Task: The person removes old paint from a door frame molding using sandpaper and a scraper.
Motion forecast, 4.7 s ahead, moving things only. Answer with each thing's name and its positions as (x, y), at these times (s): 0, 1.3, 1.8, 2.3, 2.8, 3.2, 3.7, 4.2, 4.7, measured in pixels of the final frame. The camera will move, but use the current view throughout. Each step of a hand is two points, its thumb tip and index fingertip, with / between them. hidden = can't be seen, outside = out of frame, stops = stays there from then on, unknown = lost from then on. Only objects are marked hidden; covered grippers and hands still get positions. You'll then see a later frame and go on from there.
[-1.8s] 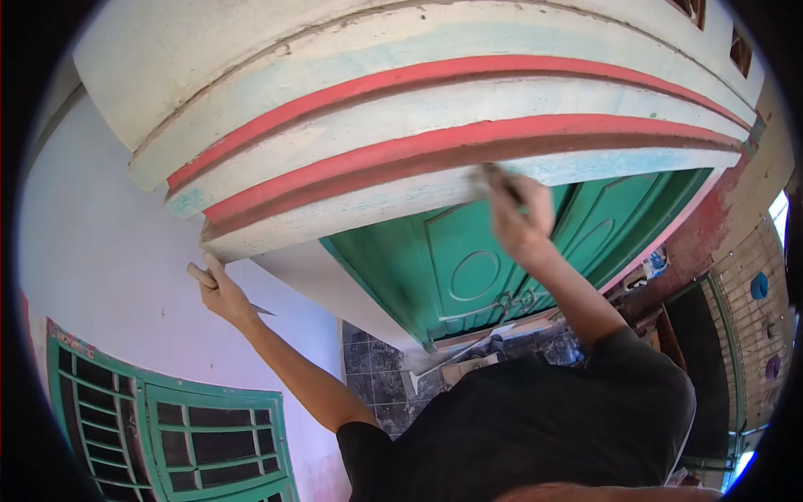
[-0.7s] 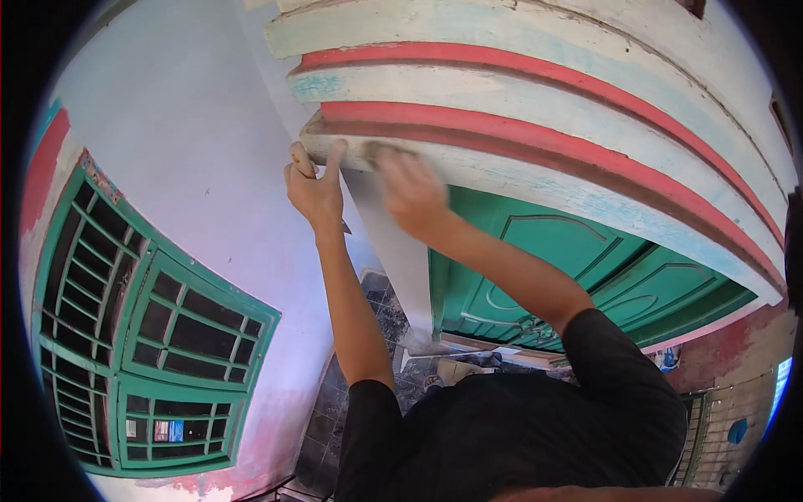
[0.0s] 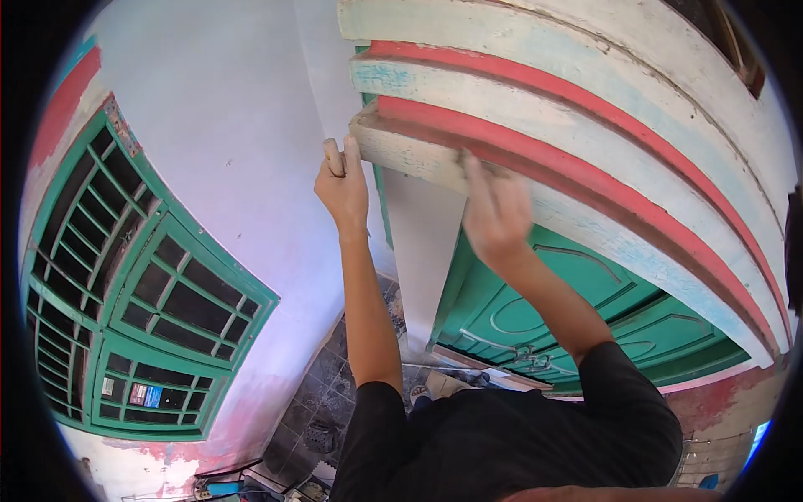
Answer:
folded gray sandpaper: (474, 163) (557, 226) (362, 137) (552, 222) (394, 136) (572, 242) (606, 245) (507, 188) (578, 222)
wooden-handled paint scraper: (336, 166) (339, 176) (337, 177) (354, 202) (361, 208) (525, 245) (577, 245) (472, 207) (551, 230)
left hand: (353, 141)/(346, 178) (361, 151)/(354, 181) (353, 155)/(351, 182) (369, 181)/(366, 193) (384, 179)/(378, 208) (560, 248)/(535, 249) (606, 252)/(580, 255) (504, 197)/(488, 210) (566, 219)/(552, 228)
right hand: (480, 181)/(478, 155) (549, 218)/(565, 206) (376, 158)/(367, 127) (544, 218)/(560, 204) (400, 158)/(401, 137) (569, 251)/(586, 235) (610, 259)/(631, 248) (523, 221)/(528, 196) (578, 237)/(587, 226)

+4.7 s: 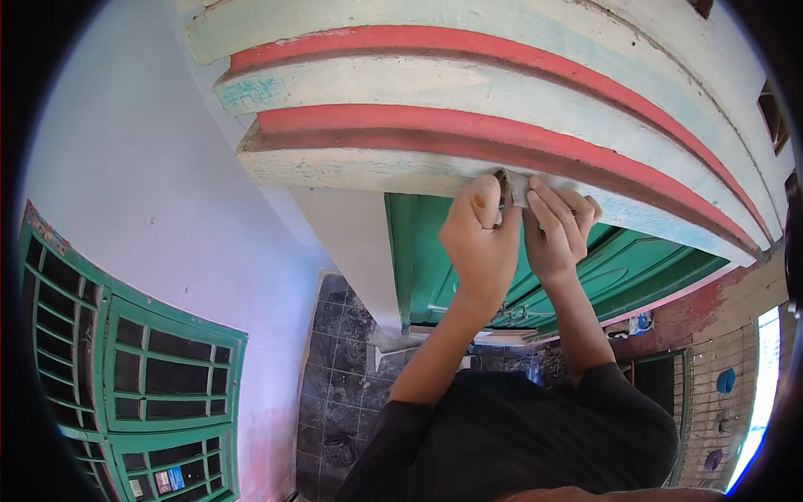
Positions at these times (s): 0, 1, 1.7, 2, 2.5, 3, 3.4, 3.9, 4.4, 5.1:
folded gray sandpaper: (514, 190) (447, 198) (464, 212) (315, 185) (550, 245) (508, 260) (560, 244) (503, 165) (524, 197) (310, 188)
wooden-handled paint scraper: (486, 207) (414, 225) (437, 238) (288, 221) (386, 241) (396, 237) (391, 232) (354, 304) (349, 297) (370, 310)
left hand: (500, 189)/(486, 204) (435, 202)/(428, 227) (455, 217)/(446, 240) (319, 197)/(309, 222) (411, 213)/(407, 231) (421, 208)/(408, 233) (417, 212)/(415, 221) (375, 283)/(373, 299) (369, 278)/(365, 297) (391, 290)/(388, 311)
right hand: (519, 203)/(527, 191) (467, 217)/(467, 202) (478, 225)/(478, 213) (343, 209)/(331, 190) (533, 248)/(556, 239) (490, 269)/(518, 250) (534, 240)/(568, 234) (501, 171)/(506, 177) (524, 210)/(527, 214) (325, 214)/(320, 208)

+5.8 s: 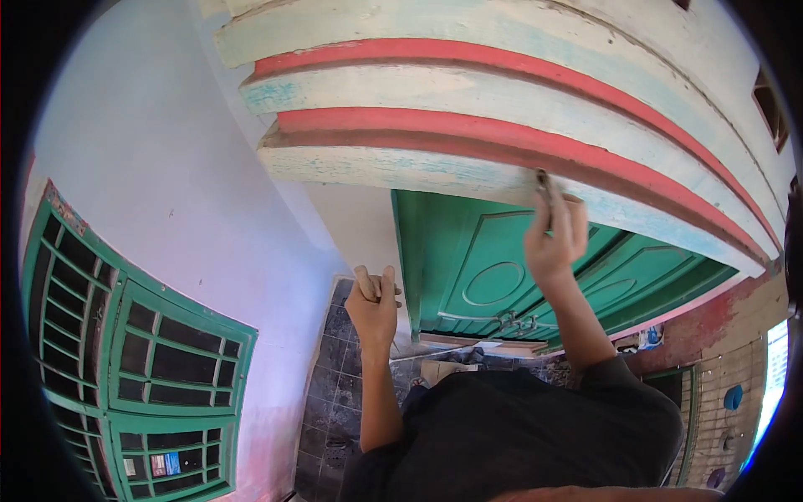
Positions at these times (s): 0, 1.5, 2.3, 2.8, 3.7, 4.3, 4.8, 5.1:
folded gray sandpaper: (545, 195) (271, 155) (317, 155) (322, 161) (331, 229) (449, 270) (459, 279) (448, 272)
wooden-handled paint scraper: (369, 289) (357, 314) (350, 324) (345, 332) (347, 360) (412, 289) (420, 305) (416, 315)
left hand: (388, 269)/(381, 290) (369, 290)/(369, 314) (361, 303)/(360, 327) (354, 314)/(357, 333) (354, 340)/(361, 355) (433, 267)/(427, 281) (433, 278)/(419, 301) (429, 282)/(413, 310)
right hand: (546, 192)/(556, 175) (290, 181)/(276, 158) (333, 176)/(316, 160) (337, 176)/(322, 158) (335, 232)/(331, 223) (457, 288)/(462, 270) (469, 294)/(466, 290) (466, 284)/(472, 244)

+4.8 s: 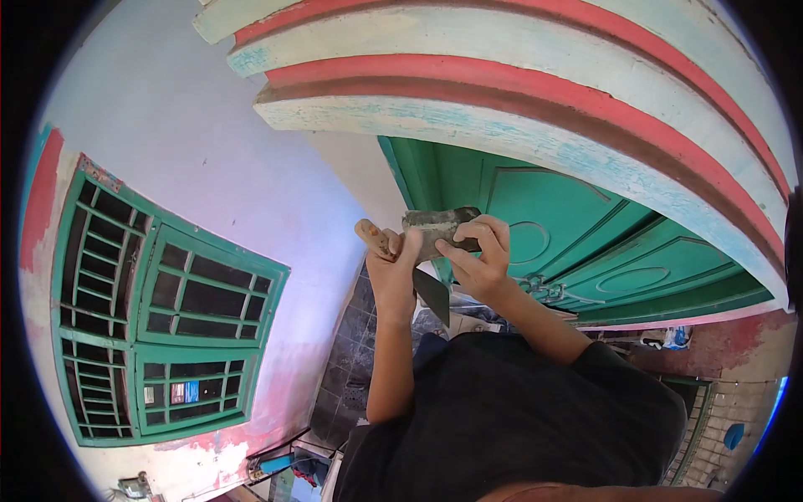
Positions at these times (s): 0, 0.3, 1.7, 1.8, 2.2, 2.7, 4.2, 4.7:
folded gray sandpaper: (439, 232) (429, 224) (397, 227) (400, 232) (389, 227) (339, 181) (279, 238) (297, 190)
wooden-handled paint scraper: (394, 255) (389, 264) (376, 256) (378, 258) (416, 269) (445, 274) (428, 266) (439, 261)
left hand: (411, 228)/(393, 250) (407, 232)/(386, 259) (387, 228)/(385, 253) (387, 231)/(385, 256) (376, 228)/(355, 228) (317, 170)/(319, 139) (245, 212)/(238, 230) (262, 168)/(263, 176)
right hand: (450, 250)/(443, 245) (455, 239)/(466, 197) (432, 269)/(432, 213) (430, 288)/(430, 215) (437, 288)/(432, 220) (464, 298)/(448, 247) (449, 290)/(426, 255) (455, 284)/(435, 253)

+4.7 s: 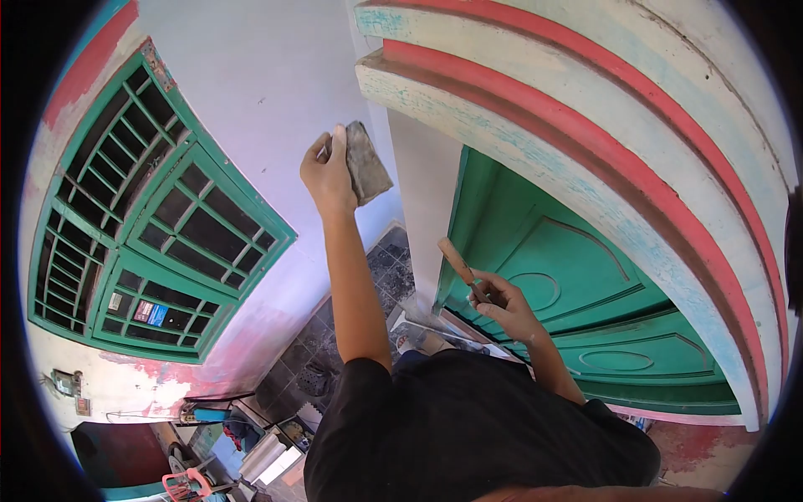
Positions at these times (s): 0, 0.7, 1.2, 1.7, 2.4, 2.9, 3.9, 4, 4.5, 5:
folded gray sandpaper: (364, 163) (392, 92) (410, 101) (403, 102) (408, 104) (395, 94) (416, 112) (419, 113) (410, 91) (391, 74)
wooden-handled paint scraper: (472, 281) (495, 279) (500, 283) (541, 220) (561, 171) (563, 175) (563, 179) (564, 179) (566, 179) (570, 184)
left hand: (342, 128)/(334, 136) (411, 80)/(396, 88) (433, 107)/(427, 91) (421, 108)/(415, 94) (436, 114)/(428, 99) (420, 102)/(415, 87) (439, 120)/(432, 105) (449, 125)/(444, 109) (436, 109)/(433, 89) (417, 88)/(409, 70)
right hand: (479, 308)/(471, 273) (498, 307)/(493, 277) (502, 307)/(497, 282) (533, 245)/(514, 216) (559, 195)/(525, 169) (563, 201)/(522, 174) (570, 205)/(525, 181) (568, 205)/(524, 181) (574, 203)/(527, 180) (580, 209)/(533, 186)

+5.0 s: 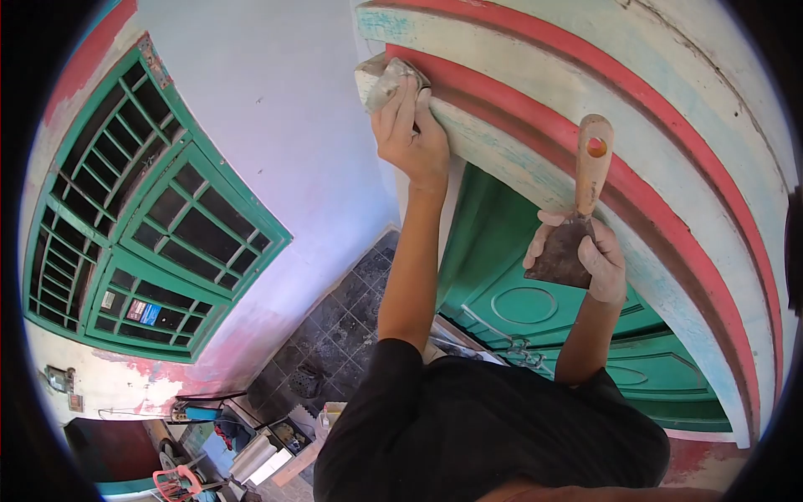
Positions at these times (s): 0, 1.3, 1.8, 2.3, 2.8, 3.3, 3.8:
folded gray sandpaper: (393, 83) (364, 80) (403, 92) (456, 142) (338, 89) (393, 185) (423, 187)
wooden-handled paint scraper: (581, 216) (571, 217) (572, 216) (576, 219) (597, 252) (639, 287) (647, 284)
left hand: (421, 98)/(412, 79) (389, 89)/(379, 74) (432, 115)/(428, 96) (483, 166)/(489, 147) (333, 89)/(337, 86) (368, 169)/(380, 176) (396, 167)/(404, 172)
right hand: (590, 244)/(542, 215) (564, 240)/(537, 208) (562, 237)/(540, 213) (569, 245)/(545, 224) (586, 272)/(571, 256) (616, 289)/(616, 278) (638, 265)/(639, 256)

